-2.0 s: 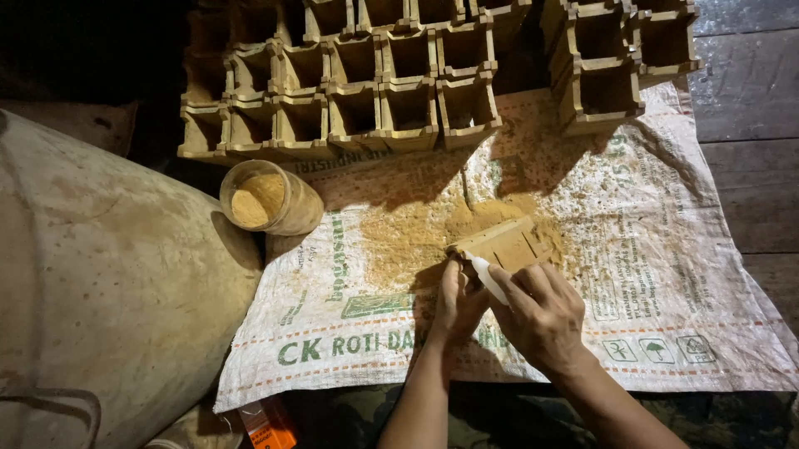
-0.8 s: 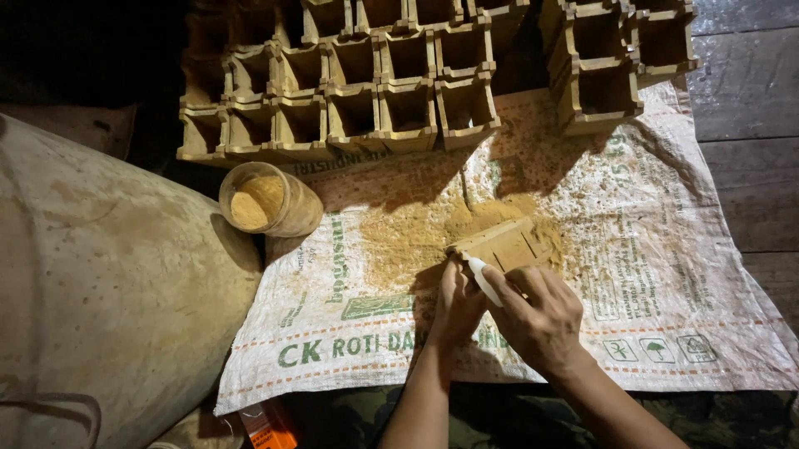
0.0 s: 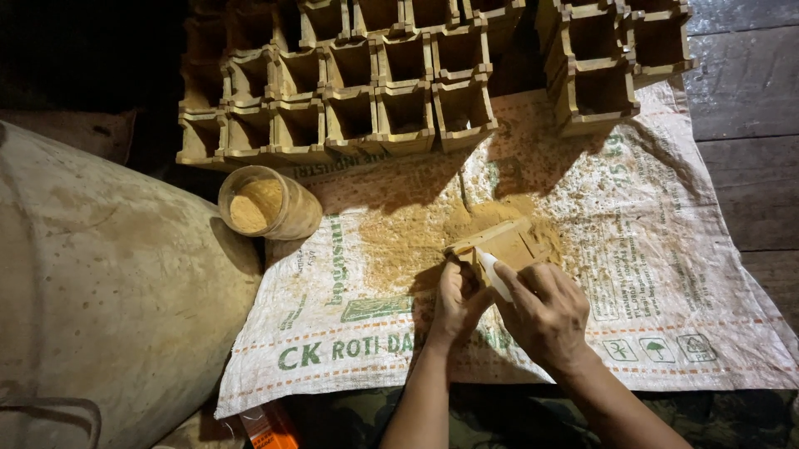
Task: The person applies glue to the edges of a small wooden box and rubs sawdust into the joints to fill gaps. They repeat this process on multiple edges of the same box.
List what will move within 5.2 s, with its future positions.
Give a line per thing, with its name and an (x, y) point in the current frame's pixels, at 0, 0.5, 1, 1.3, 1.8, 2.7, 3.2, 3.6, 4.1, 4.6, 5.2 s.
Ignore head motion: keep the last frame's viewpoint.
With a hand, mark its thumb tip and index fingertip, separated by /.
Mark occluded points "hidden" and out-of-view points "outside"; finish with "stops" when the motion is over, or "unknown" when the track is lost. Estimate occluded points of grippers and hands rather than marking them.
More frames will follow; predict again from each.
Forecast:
small wooden box: (494, 251) (492, 250) (491, 253) (489, 253) (490, 254) (491, 254) (495, 253) (493, 244) (378, 208) (399, 223) (436, 232)
small white glue bottle: (494, 274) (505, 272) (512, 267) (517, 265) (523, 261) (536, 254) (546, 248) (628, 239) (627, 255) (616, 258) (616, 258)
left hand: (496, 289)/(483, 256) (508, 287)/(491, 267) (500, 289)/(488, 264) (495, 291)/(483, 269) (502, 288)/(486, 258) (493, 293)/(479, 265) (492, 295)/(478, 270) (479, 290)/(464, 265) (405, 241)/(396, 238) (401, 247)/(379, 230) (438, 283)/(404, 242)
right hand: (491, 282)/(498, 262) (513, 277)/(509, 274) (519, 273)/(516, 267) (523, 273)/(521, 266) (528, 267)/(527, 261) (540, 260)/(540, 253) (548, 254)/(550, 248) (610, 244)/(625, 237) (621, 251)/(638, 248) (638, 274)/(664, 247) (513, 349)/(515, 319)

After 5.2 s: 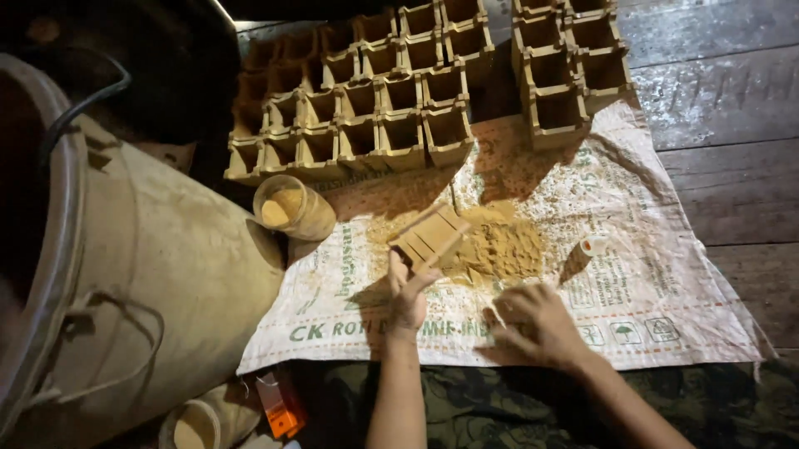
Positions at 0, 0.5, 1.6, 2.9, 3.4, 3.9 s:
small wooden box: (429, 237) (423, 242) (453, 246) stops
left hand: (432, 281)/(403, 248) (438, 281)/(401, 245) (448, 281)/(431, 253) (459, 279)/(447, 249) (465, 272)/(451, 244) (463, 271)/(450, 244)
right hand: (495, 330)/(496, 304) (508, 287)/(507, 271) (487, 257)/(493, 243) (496, 261)/(502, 246) (495, 262)/(500, 245) (491, 269)/(503, 246)

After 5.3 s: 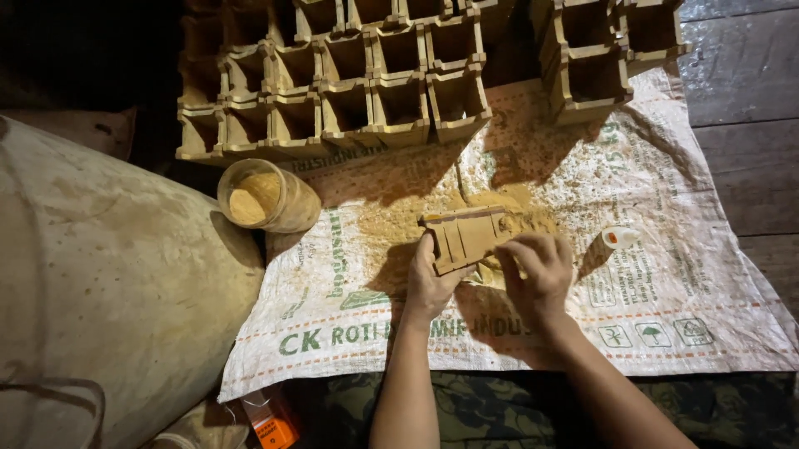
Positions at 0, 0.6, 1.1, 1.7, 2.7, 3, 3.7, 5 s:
left hand: (478, 263)/(455, 237) (465, 261)/(444, 240) (474, 265)/(454, 239) (479, 256)/(457, 237) (468, 268)/(451, 239) (466, 274)/(449, 248) (479, 259)/(455, 233) (465, 256)/(448, 246)
right hand: (502, 245)/(501, 247) (514, 253)/(512, 247) (532, 253)/(536, 258) (473, 268)/(473, 247) (522, 257)/(528, 221) (512, 258)/(527, 223) (499, 262)/(517, 220) (472, 272)/(465, 250)

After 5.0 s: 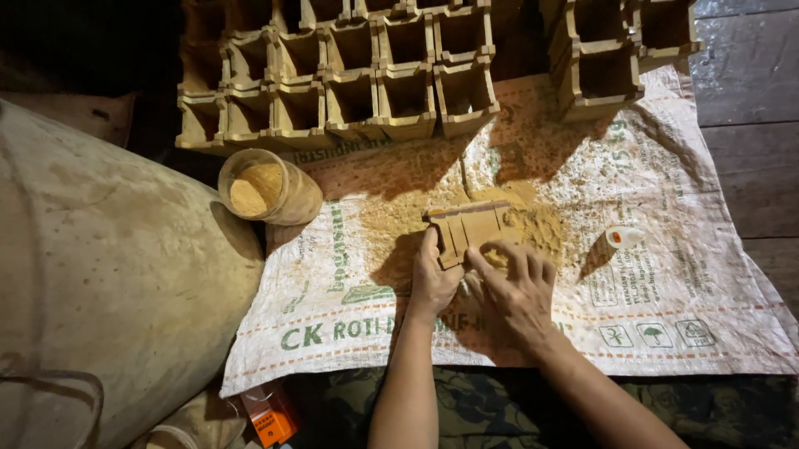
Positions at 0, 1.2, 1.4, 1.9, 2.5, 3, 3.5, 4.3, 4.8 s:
left hand: (468, 255)/(451, 244) (465, 257)/(449, 246) (461, 261)/(448, 247) (472, 262)/(453, 237) (477, 255)/(468, 238) (460, 266)/(460, 242) (461, 265)/(460, 240) (487, 260)/(471, 232) (466, 279)/(460, 224)
right hand: (475, 271)/(469, 249) (468, 282)/(469, 250) (469, 278)/(469, 250) (522, 269)/(527, 262) (490, 260)/(491, 256) (470, 263)/(483, 244) (481, 238)/(486, 234) (521, 247)/(520, 246) (463, 263)/(473, 250)

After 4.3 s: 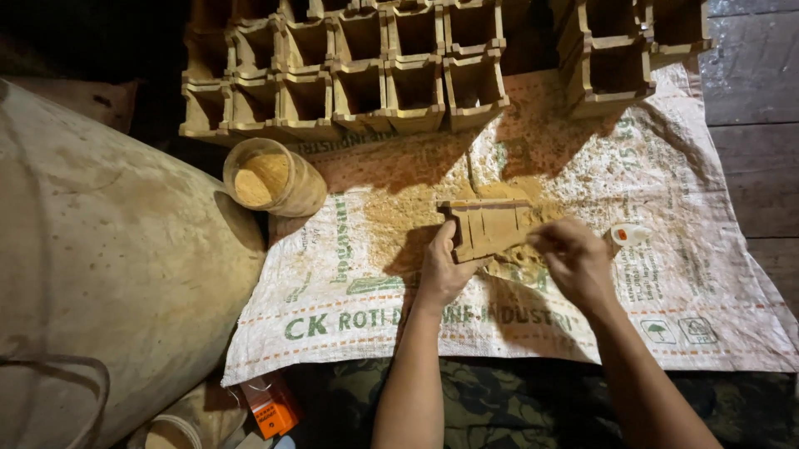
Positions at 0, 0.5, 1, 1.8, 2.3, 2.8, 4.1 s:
left hand: (496, 255)/(481, 227) (473, 274)/(468, 218) (463, 275)/(461, 223) (495, 259)/(483, 235) (483, 262)/(468, 237) (500, 260)/(483, 234) (471, 255)/(463, 237)
right hand: (529, 243)/(529, 242) (472, 257)/(482, 244) (476, 245)/(482, 236) (521, 229)/(534, 220) (560, 233)/(559, 229) (532, 245)/(542, 226) (486, 276)/(483, 247)

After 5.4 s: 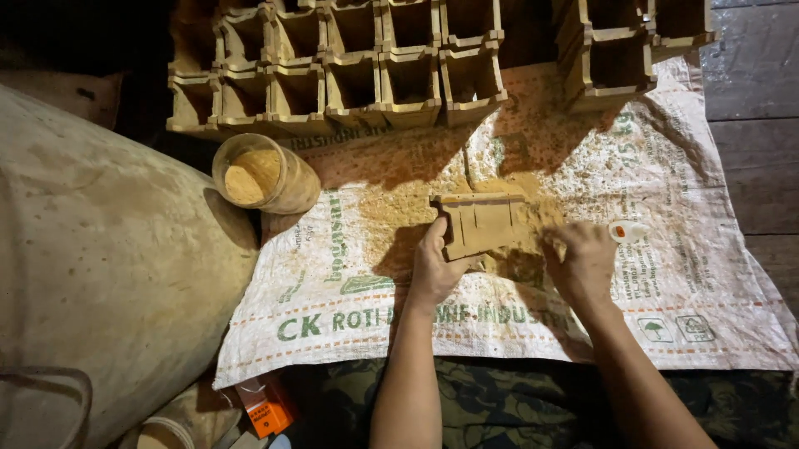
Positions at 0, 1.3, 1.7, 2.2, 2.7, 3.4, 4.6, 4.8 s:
left hand: (477, 252)/(462, 226) (450, 244)/(461, 233) (468, 267)/(469, 218) (462, 262)/(460, 227) (453, 268)/(453, 224) (479, 257)/(467, 230) (486, 264)/(475, 231) (487, 265)/(478, 231)
right hand: (545, 242)/(547, 236) (477, 261)/(479, 259) (469, 260)/(478, 251) (467, 257)/(482, 241) (470, 255)/(485, 244) (545, 259)/(545, 250) (532, 251)/(544, 236) (532, 251)/(546, 236)

